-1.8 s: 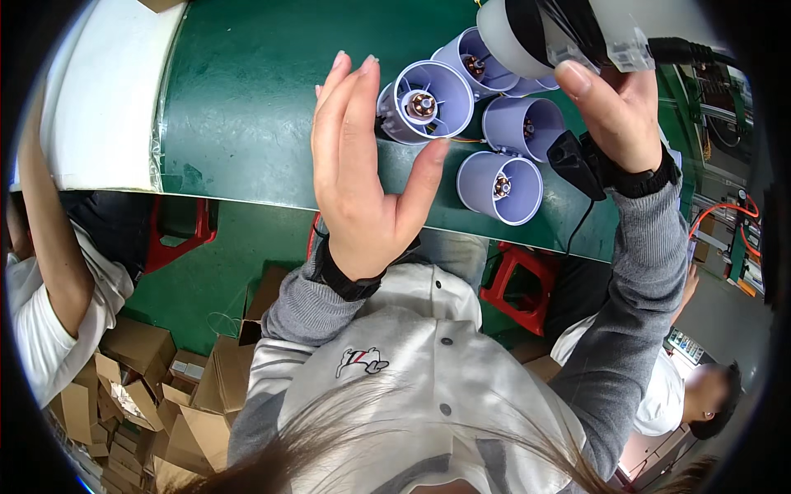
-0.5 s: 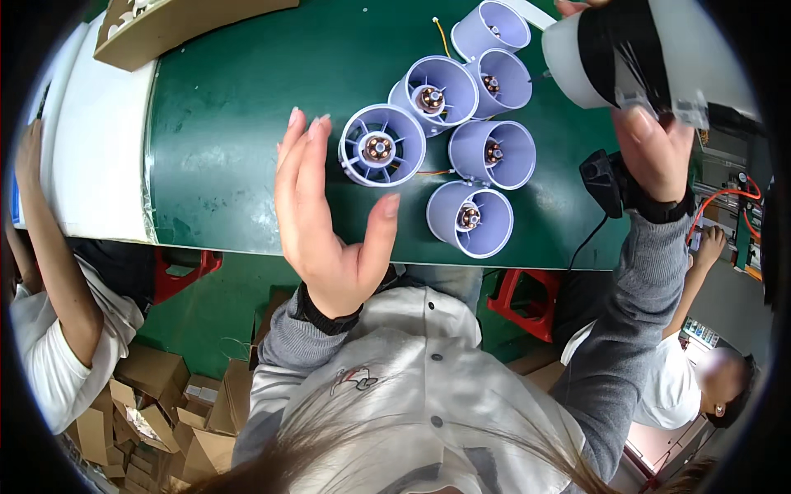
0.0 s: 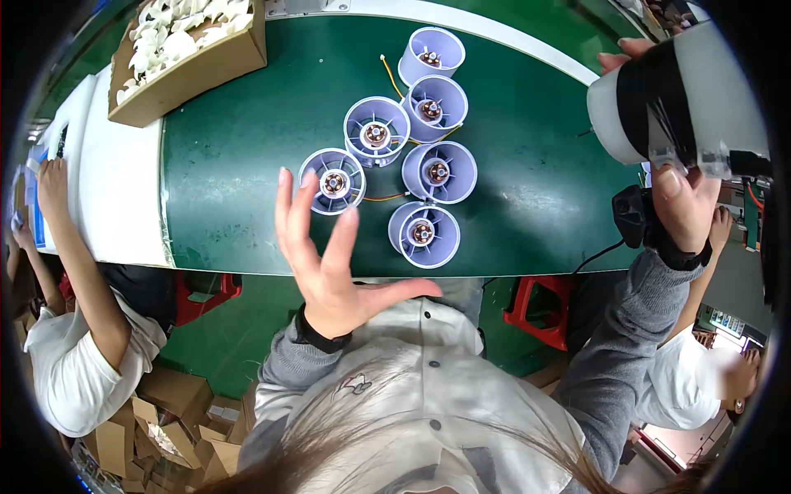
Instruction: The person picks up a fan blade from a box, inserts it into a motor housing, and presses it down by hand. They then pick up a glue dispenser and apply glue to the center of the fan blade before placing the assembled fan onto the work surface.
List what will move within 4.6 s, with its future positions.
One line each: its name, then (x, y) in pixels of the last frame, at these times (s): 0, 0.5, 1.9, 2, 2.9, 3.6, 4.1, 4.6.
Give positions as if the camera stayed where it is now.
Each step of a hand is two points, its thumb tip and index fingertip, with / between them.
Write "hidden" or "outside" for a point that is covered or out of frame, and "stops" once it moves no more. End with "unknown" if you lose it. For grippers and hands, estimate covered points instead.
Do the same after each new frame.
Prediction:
glue dispenser: (677, 99) (644, 29) (752, 178) (754, 178) hidden hidden (693, 168) (608, 157)
purple motor housing: hidden hidden (604, 79) (600, 75) (478, 153) (498, 111) (513, 131) (513, 131)
purple motor housing: hidden hidden (622, 107) (618, 105) (549, 199) (570, 165) hidden hidden
purple motor housing: hidden hidden (611, 126) (607, 125) (536, 249) (563, 224) (559, 240) (559, 240)
left hand: (434, 283)/(358, 205) (418, 172)/(366, 85) (613, 121)/(607, 117) (601, 117)/(607, 111) (523, 235)/(532, 216) (563, 217)/(569, 156) (513, 239)/(488, 157) (501, 237)/(469, 160)
right hand: (658, 157)/(653, 55) (592, 160)/(595, 40) (724, 267)/(752, 176) unknown

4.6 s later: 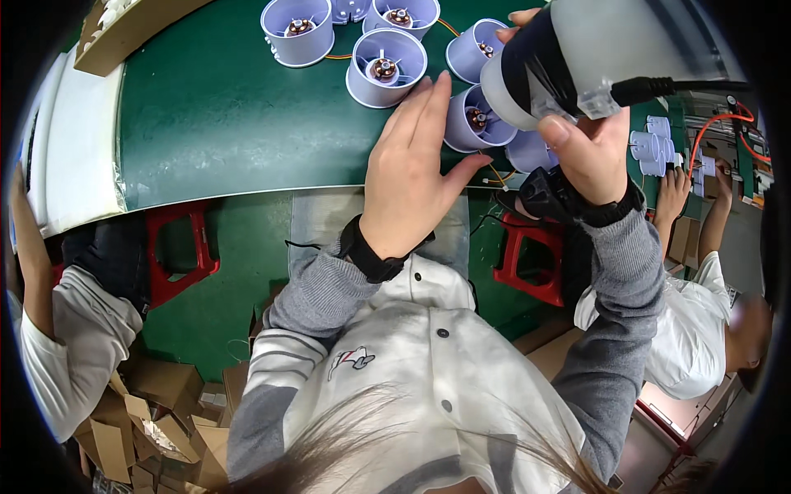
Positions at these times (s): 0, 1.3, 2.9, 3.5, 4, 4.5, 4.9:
glue dispenser: (593, 59) (589, 68) (618, 86) (624, 93) (631, 90) (587, 61) (595, 79)
purple motor housing: (477, 120) (483, 118) hidden hidden hidden (492, 146) (499, 156)
left hand: (478, 157)/(447, 73) (483, 150)/(459, 89) unknown
right hand: (540, 128)/(535, 17) (545, 129)/(538, 30) (578, 125)/(571, 38) (591, 128)/(578, 69) (617, 126)/(611, 65) (575, 97)/outside (580, 120)/(567, 18)

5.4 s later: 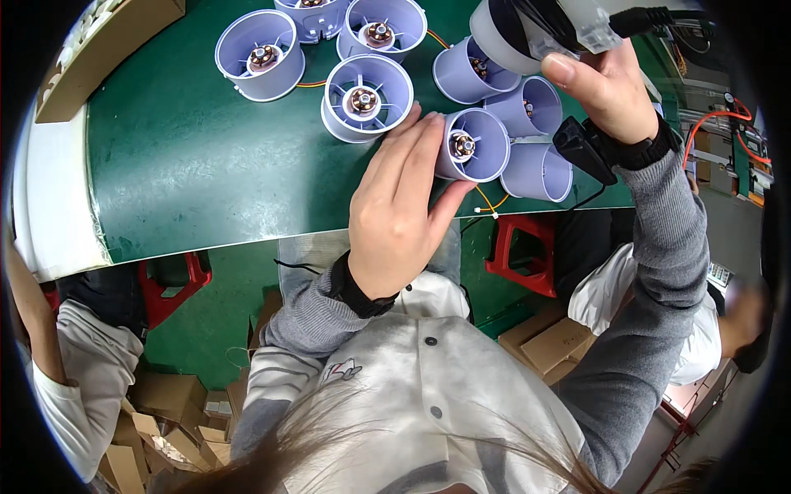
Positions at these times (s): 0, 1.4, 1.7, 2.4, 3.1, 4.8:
glue dispenser: (556, 27) (566, 17) (565, 15) (655, 85) (649, 119) (641, 107)
purple motor housing: (472, 146) hidden (465, 138) (434, 121) (434, 113) (434, 109)
right hand: (537, 74)/outside (557, 56)/outside (554, 54)/outside (658, 195)/(636, 28) (581, 169)/(574, 98) (602, 142)/(588, 43)

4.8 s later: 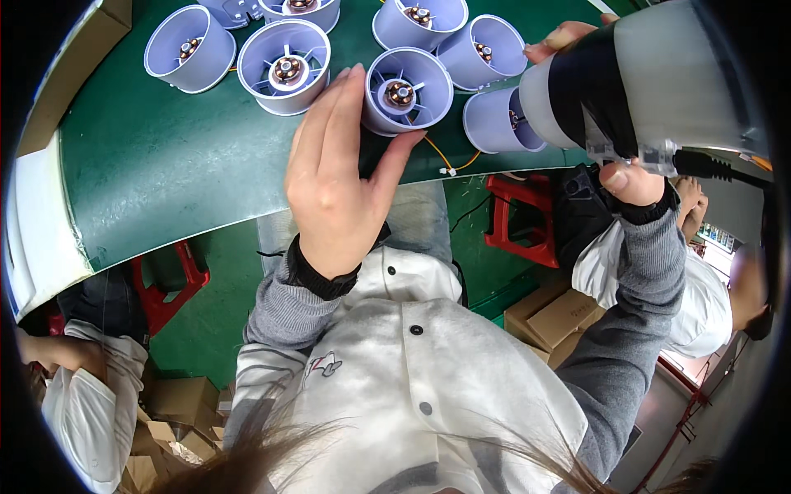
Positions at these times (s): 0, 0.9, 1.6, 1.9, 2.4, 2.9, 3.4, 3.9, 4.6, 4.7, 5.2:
purple motor housing: (407, 91) (347, 152) (243, 96) (369, 43) (301, 57) (243, 78) (244, 80) (217, 81) (228, 101) (226, 99) (208, 135)
white fan blade: hidden hidden hidden hidden hidden hidden hidden (53, 362) (180, 446) (185, 451) (253, 220)
left hand: (406, 133)/(361, 69) (355, 187)/(290, 139) (256, 125)/(190, 90) (260, 141)/(221, 93) (265, 134)/(263, 100) (239, 134)/(208, 87) (248, 141)/(206, 106) (177, 439)/(160, 424) (240, 133)/(170, 107) (234, 134)/(165, 108) (216, 178)/(137, 148)
right hand: (599, 126)/(580, 13) (635, 111)/(661, 30) (76, 393)/(73, 389) unknown

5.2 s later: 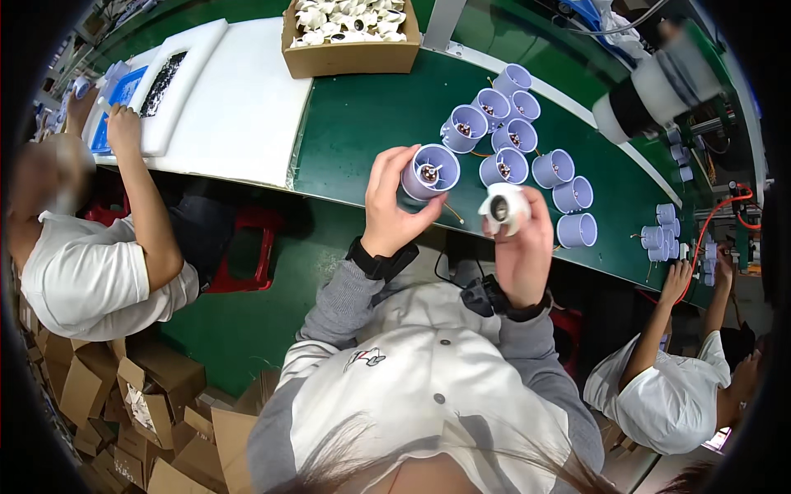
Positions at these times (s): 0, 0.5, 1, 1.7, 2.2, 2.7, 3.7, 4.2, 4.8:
purple motor housing: (463, 128) (463, 128) (463, 128) (463, 128) (463, 128) (439, 143) hidden hidden (376, 163)
purple motor housing: (430, 172) (449, 227) (447, 232) (433, 230) (320, 119) stops
white fan blade: (504, 207) (487, 240) (464, 230) (447, 227) (318, 113) stops
left hand: (437, 195)/(413, 148) (457, 250)/(444, 190) (456, 252)/(450, 197) (443, 249)/(428, 196) (346, 141)/(305, 109) (448, 167)/(429, 122) (408, 171)/(371, 135) (406, 171)/(365, 133) (397, 179)/(372, 140)
right hand: (500, 228)/(496, 195) (493, 258)/(498, 219) (483, 246)/(475, 214) (438, 265)/(435, 214) (473, 257)/(484, 223) (409, 272)/(397, 249) (333, 30)/(339, 30) (334, 28)/(342, 24) (292, 6)/outside

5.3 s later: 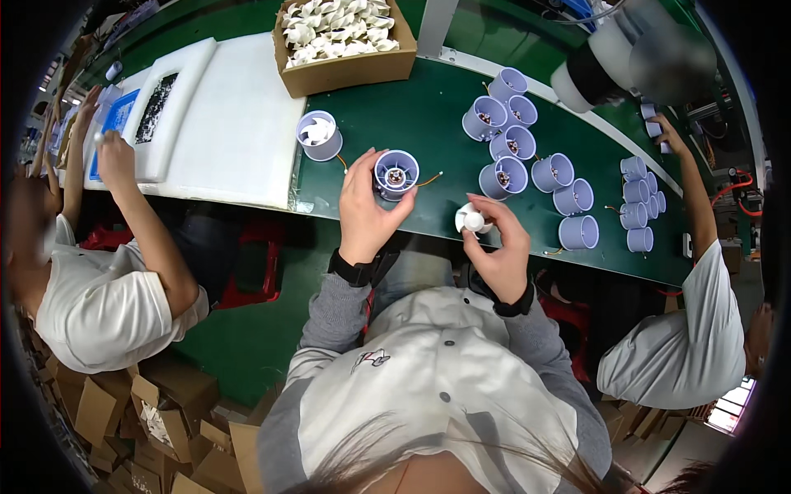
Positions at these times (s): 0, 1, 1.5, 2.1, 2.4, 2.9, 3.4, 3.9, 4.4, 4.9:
purple motor housing: (395, 174) (394, 178) (396, 179) (396, 178) (396, 177) (398, 176) (398, 178) (396, 175) (392, 174) (371, 169)
white fan blade: (471, 220) (401, 173) (399, 174) (408, 153) (407, 164) (398, 172) (400, 167) (394, 173) (388, 171) (372, 163)
left hand: (410, 190)/(382, 155) (410, 193)/(384, 155) (412, 195)/(387, 156) (411, 195)/(384, 156) (411, 195)/(384, 155) (409, 194)/(384, 155) (411, 196)/(385, 155) (412, 196)/(382, 155) (402, 192)/(380, 156) (379, 184)/(352, 149)
right hand: (468, 235)/(470, 209) (418, 182)/(416, 166) (408, 182)/(405, 167) (419, 165)/(404, 143) (417, 182)/(407, 153) (409, 184)/(397, 167) (418, 178)/(402, 161) (413, 184)/(401, 167) (392, 198)/(396, 177) (396, 213)/(391, 187)

